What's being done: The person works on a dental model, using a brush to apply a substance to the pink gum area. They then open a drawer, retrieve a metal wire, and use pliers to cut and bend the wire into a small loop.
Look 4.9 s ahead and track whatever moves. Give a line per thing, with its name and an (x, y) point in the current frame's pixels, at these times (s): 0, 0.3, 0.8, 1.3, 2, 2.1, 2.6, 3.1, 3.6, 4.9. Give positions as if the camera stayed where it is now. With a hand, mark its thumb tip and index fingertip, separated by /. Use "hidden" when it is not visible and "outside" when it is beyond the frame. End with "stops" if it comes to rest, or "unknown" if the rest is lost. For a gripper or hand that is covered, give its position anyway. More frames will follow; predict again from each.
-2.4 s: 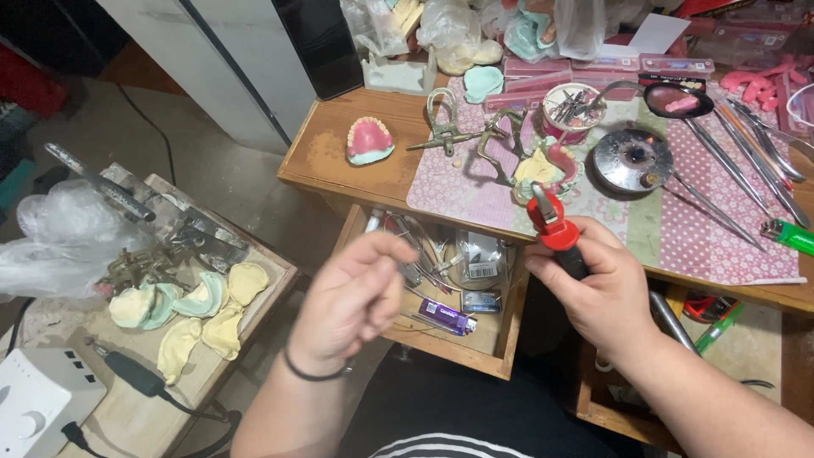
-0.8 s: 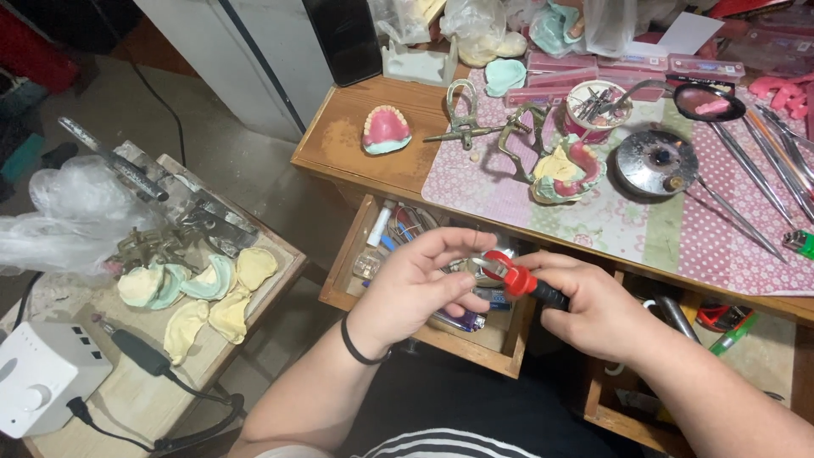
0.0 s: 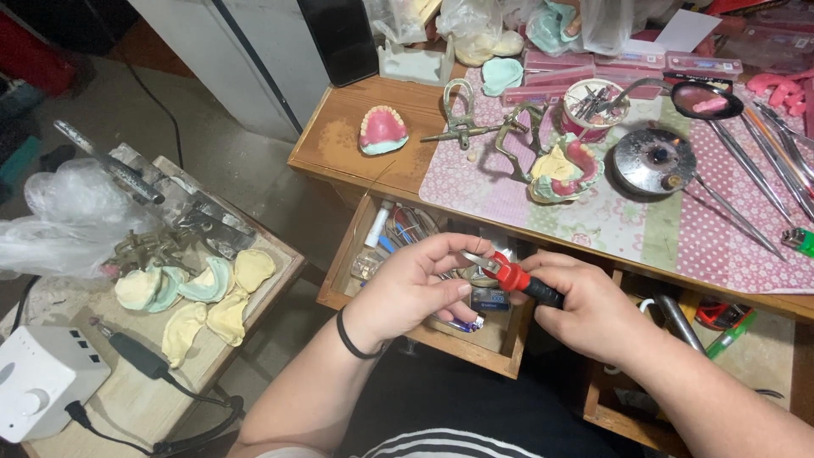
red-handled wire cutters: (513, 277) (513, 277) (510, 277) (514, 288) (525, 266) (535, 267) (550, 264) (698, 334) (756, 352) (759, 354)
long coiled metal wire: (476, 251) (476, 250) (466, 265) (471, 292) (448, 255) (443, 236) (434, 227) (439, 314) (513, 331) (515, 256)
left hand: (466, 290)/(485, 249) (465, 291)/(485, 249) (461, 286)/(480, 252) (455, 294)/(487, 269) (430, 246)/(460, 202) (436, 210)/(462, 162) (436, 198)/(455, 139) (347, 279)/(311, 210) (459, 352)/(459, 309) (448, 240)/(467, 230)
right hand: (545, 310)/(517, 303) (543, 310)/(517, 304) (543, 303)/(524, 301) (521, 303)/(513, 267) (532, 283)/(530, 252) (539, 278)/(538, 248) (545, 281)/(542, 245) (731, 381)/(704, 316) (737, 374)/(769, 381) (601, 203)/(589, 193)

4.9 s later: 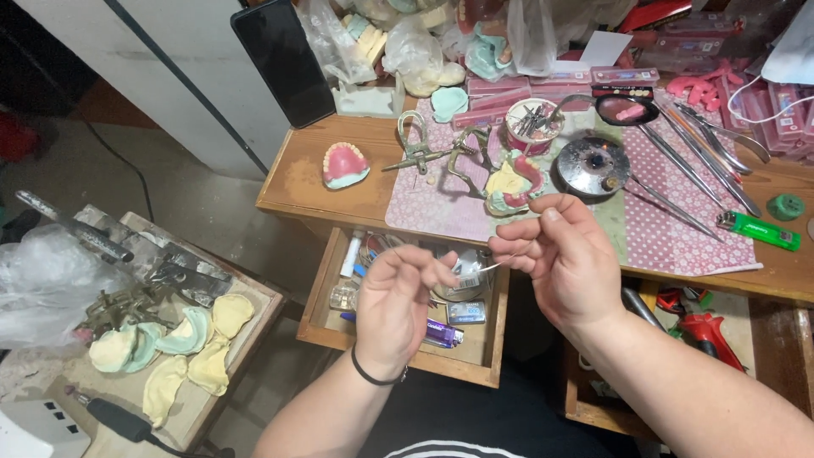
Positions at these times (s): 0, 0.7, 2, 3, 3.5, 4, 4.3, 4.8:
long coiled metal wire: (477, 272) (476, 238) (482, 271) (460, 251) (438, 277) (452, 282) (452, 282) hidden
wooden drawer with small supplies and purple lighter: (410, 304) (410, 304) (410, 304) (410, 304) (410, 304) (410, 304) (409, 305) (424, 261)
wooden drawer with hand tools and yellow knife: (674, 363) (674, 363) (674, 363) (674, 363) (674, 363) (674, 363) (674, 363) (687, 327)
left hand: (411, 265)/(429, 254) (460, 244)/(467, 231) (465, 280)/(478, 290) (435, 266)/(433, 242) (406, 276)/(408, 276) (409, 351)/(414, 296) (411, 385)/(418, 299) (428, 272)/(419, 238)
right hand: (549, 213)/(537, 205) (492, 254)/(469, 251) (503, 266)/(492, 287) (494, 261)/(482, 281) (472, 278)/(470, 265) (511, 304)/(513, 290) (616, 451)/(564, 325) (615, 336)/(635, 280)

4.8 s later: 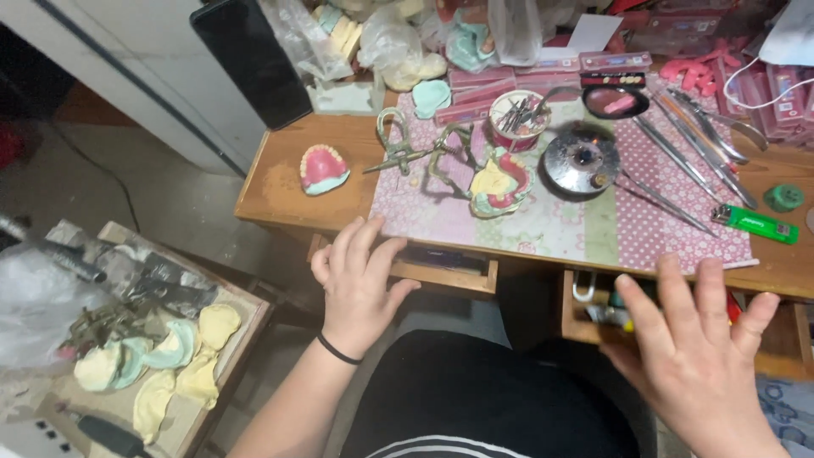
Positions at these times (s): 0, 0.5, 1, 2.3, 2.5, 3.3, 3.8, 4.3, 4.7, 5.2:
steel bending pliers: (722, 121) (722, 121) (722, 121) (722, 121) (693, 111) (768, 148) (615, 193) (604, 198) (628, 197) (566, 244)
left hand: (413, 277)/(400, 244) (431, 243)/(408, 220) (427, 208)/(410, 193) (463, 206)/(459, 208) (460, 202)/(463, 203) (482, 200)/(485, 206) (584, 242)/(590, 243) (591, 240)/(591, 242) (585, 255)/(584, 253) (577, 237)/(575, 233)
right hand: (606, 337)/(625, 280) (605, 277)/(653, 257) (574, 258)/(600, 255) (726, 135)/(724, 139) (732, 133)/(721, 138) (811, 153)/(795, 155) (690, 176)/(673, 173) (654, 176)/(636, 162) (693, 162)/(681, 151) (565, 247)/(560, 250)

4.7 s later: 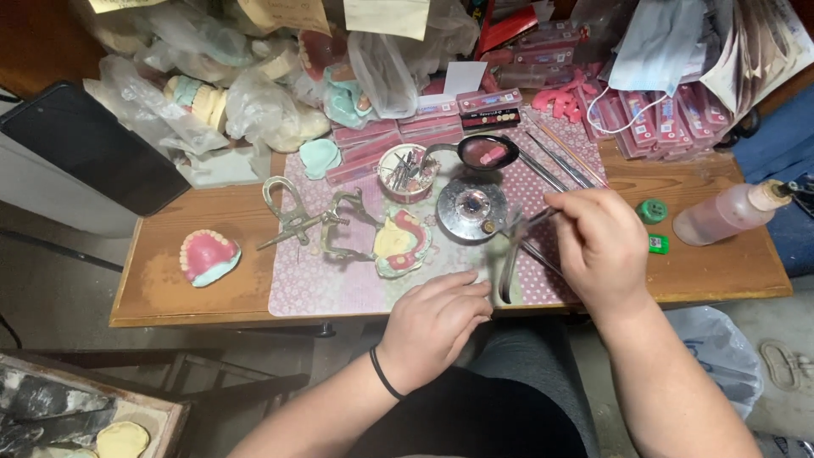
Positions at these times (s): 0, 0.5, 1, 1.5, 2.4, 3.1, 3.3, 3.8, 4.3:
short piece of metal wire: hidden (464, 326) (432, 337) (397, 317) (411, 305) (412, 320) (410, 323) (413, 334) (424, 354)
steel bending pliers: (519, 242) (468, 299) (430, 303) (433, 299) (459, 303) (434, 332) (433, 334) (434, 346) (437, 358)
left hand: (486, 315)/(485, 312) (464, 320)/(462, 315) (427, 331)/(428, 334) (387, 325)/(396, 316) (407, 313)/(398, 312) (400, 332)/(389, 331) (398, 335)/(389, 334) (402, 342)/(399, 332) (414, 358)/(410, 353)
right hand: (564, 209)/(552, 200) (468, 307)/(464, 309) (449, 333)/(424, 325) (417, 322)/(412, 309) (441, 319)/(433, 306) (446, 331)/(427, 335) (444, 329)/(428, 337) (442, 332)/(426, 348) (430, 342)/(432, 358)

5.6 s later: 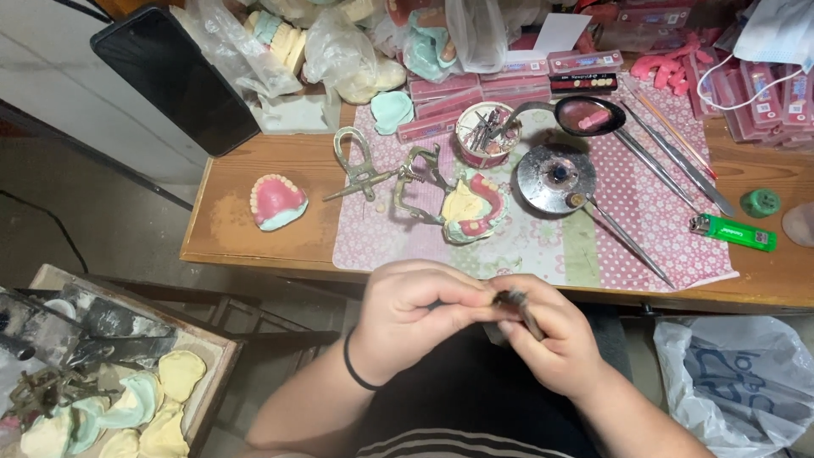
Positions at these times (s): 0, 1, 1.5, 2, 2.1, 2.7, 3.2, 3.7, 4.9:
short piece of metal wire: (496, 302) (492, 227) (493, 224) (491, 222) (492, 224) (515, 251) (510, 246) (508, 245) (522, 249)
steel bending pliers: (525, 313) (560, 249) (564, 248) (562, 250) (559, 255) (545, 278) (538, 275) (537, 275) (545, 283)
left hand: (488, 307)/(485, 304) (479, 231)/(478, 230) (481, 221)/(478, 225) (481, 222)/(477, 225) (483, 225)/(478, 227) (508, 259)/(500, 256) (508, 254)/(497, 255) (506, 252)/(497, 253) (518, 254)/(529, 240)
right hand: (506, 322)/(490, 312) (520, 277)/(516, 273) (522, 276)/(517, 272) (521, 281)/(517, 273) (521, 286)/(516, 275) (540, 323)/(497, 277) (538, 314)/(499, 275) (537, 309)/(502, 275) (539, 306)/(516, 310)

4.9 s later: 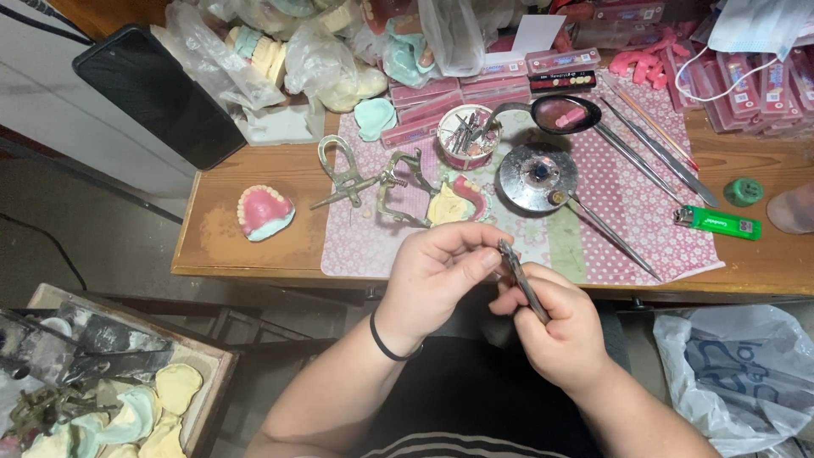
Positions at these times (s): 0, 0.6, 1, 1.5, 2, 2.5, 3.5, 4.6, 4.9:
red-handled wire cutters: hidden hidden hidden hidden hidden hidden hidden (706, 315) (684, 319)
short piece of metal wire: (501, 251) (507, 269) (505, 267) (514, 263) (513, 244) (529, 263) (546, 257) hidden hidden
steel bending pliers: (524, 284) (532, 294) (531, 292) (537, 289) (647, 210) (646, 203) stops
wooden drawer with hand tools and yellow knife: hidden hidden hidden hidden hidden hidden hidden (646, 333) (641, 361)
green lighter: (719, 223) (719, 223) (719, 223) (719, 223) (761, 231) (736, 221) stops
left hand: (495, 256)/(506, 242) (500, 272)/(504, 261) (498, 269)/(498, 267) (506, 261)/(506, 264) (496, 241)/(499, 245) (521, 246)/(515, 252) (540, 252)/(544, 251) (560, 303)/(554, 321) (572, 322)/(567, 338)
right hand: (522, 307)/(499, 312) (526, 316)/(509, 331) (533, 310)/(505, 316) (535, 303)/(508, 300) (643, 220)/(660, 222) (539, 268)/(543, 260) (549, 264)/(559, 252) (649, 415)/(644, 398) (690, 335)/(702, 344)

